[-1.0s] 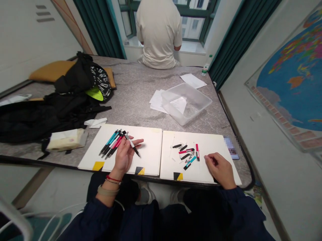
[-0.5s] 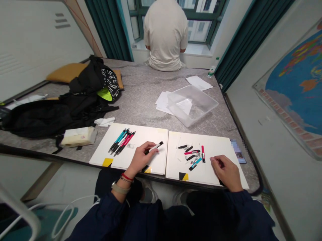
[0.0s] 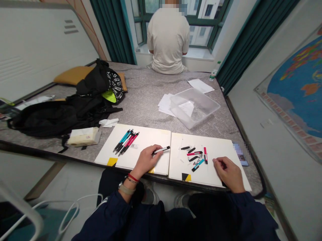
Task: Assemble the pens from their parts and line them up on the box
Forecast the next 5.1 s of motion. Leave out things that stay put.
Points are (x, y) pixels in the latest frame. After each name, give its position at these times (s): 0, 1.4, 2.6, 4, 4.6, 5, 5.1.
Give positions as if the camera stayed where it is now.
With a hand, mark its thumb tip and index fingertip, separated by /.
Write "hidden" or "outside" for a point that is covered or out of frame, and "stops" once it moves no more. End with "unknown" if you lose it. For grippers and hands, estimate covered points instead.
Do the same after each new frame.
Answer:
white pen with black grip: (161, 150) (159, 146) (160, 145) (179, 154) (163, 143) (154, 142) (153, 139)
left hand: (161, 152)/(163, 149) (160, 149)/(159, 147) (160, 149)/(161, 147) (178, 158)/(181, 154) (169, 146)/(169, 145) (157, 140)/(161, 142) (156, 139)/(160, 141)
right hand: (215, 161)/(216, 163) (217, 161)/(216, 164) (218, 163)/(214, 161) (218, 161)/(215, 160) (221, 160)/(217, 160) (229, 159)/(226, 158) (232, 159)/(229, 158)

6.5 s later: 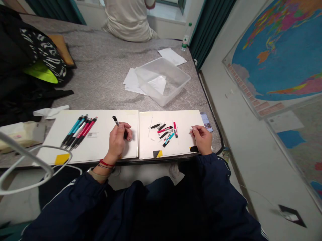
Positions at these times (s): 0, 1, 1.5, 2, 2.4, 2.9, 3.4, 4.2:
white pen with black grip: (119, 125) (123, 130) (129, 132) (126, 131) stops
flat white box with yellow tape and printed label: (94, 135) (94, 135) (94, 135) (94, 135) (94, 135) (94, 135) (94, 135) (79, 131)
left hand: (122, 125)/(129, 128) (134, 128)/(136, 129) (135, 130)/(137, 126) (133, 130)/(130, 122) (73, 134)/(97, 140) (157, 145)/(160, 139) (158, 182)/(160, 178) (115, 159)/(126, 154)
right hand: (194, 128)/(192, 128) (180, 139)/(177, 132) (185, 133)/(183, 131) (185, 132)/(183, 132) (185, 132)/(184, 132) (186, 131)/(184, 133) (187, 130)/(187, 124) (187, 128)/(186, 121)

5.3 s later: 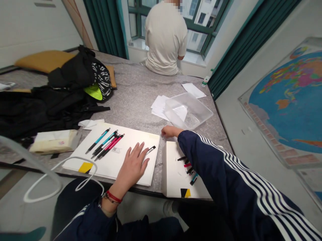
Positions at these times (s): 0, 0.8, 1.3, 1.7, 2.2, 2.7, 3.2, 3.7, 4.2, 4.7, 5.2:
white pen with black grip: (149, 151) (149, 151) (149, 151) (149, 151) (149, 151) (154, 156) (161, 159) (156, 158) (155, 160) (155, 159) (156, 162)
flat white box with yellow tape and printed label: (117, 151) (124, 156) stops
left hand: (148, 159)/(150, 149) (155, 164)/(157, 155) (156, 166)/(157, 157) (156, 166)/(157, 156) (155, 165)/(156, 159) (153, 163)/(154, 158) (160, 168)/(160, 165) (155, 167)/(156, 165) stops
right hand: (167, 137)/(163, 136) (204, 142)/(201, 139) (219, 171)/(217, 161) (218, 173)/(216, 162) (218, 175)/(215, 164) (218, 175)/(214, 164) (195, 176)/(190, 172) (175, 170)/(171, 167) (174, 172)/(169, 169) stops

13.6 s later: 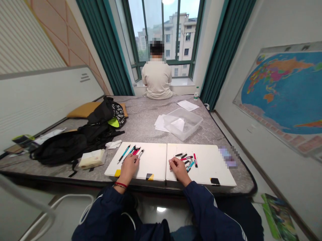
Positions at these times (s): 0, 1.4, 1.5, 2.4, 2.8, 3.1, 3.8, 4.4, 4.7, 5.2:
thin white pen refill: hidden hidden hidden hidden hidden hidden (173, 147) (175, 144) (195, 144) (198, 155)
left hand: (139, 158)/(139, 158) (137, 157)/(132, 149) (136, 157)/(132, 148) (160, 157)/(161, 162) (160, 157)/(161, 162) (160, 156)/(161, 162) (159, 157)/(161, 161) (160, 157)/(161, 161) (161, 158)/(162, 162) (171, 159)/(171, 162)
right hand: (170, 160)/(170, 166) (168, 164)/(168, 168) (168, 164)/(168, 168) (175, 155)/(174, 155) (173, 153)/(172, 154) (173, 153)/(172, 154) (177, 150)/(176, 151) (183, 146)/(182, 147) (200, 153)/(196, 151) (202, 159)/(198, 158)

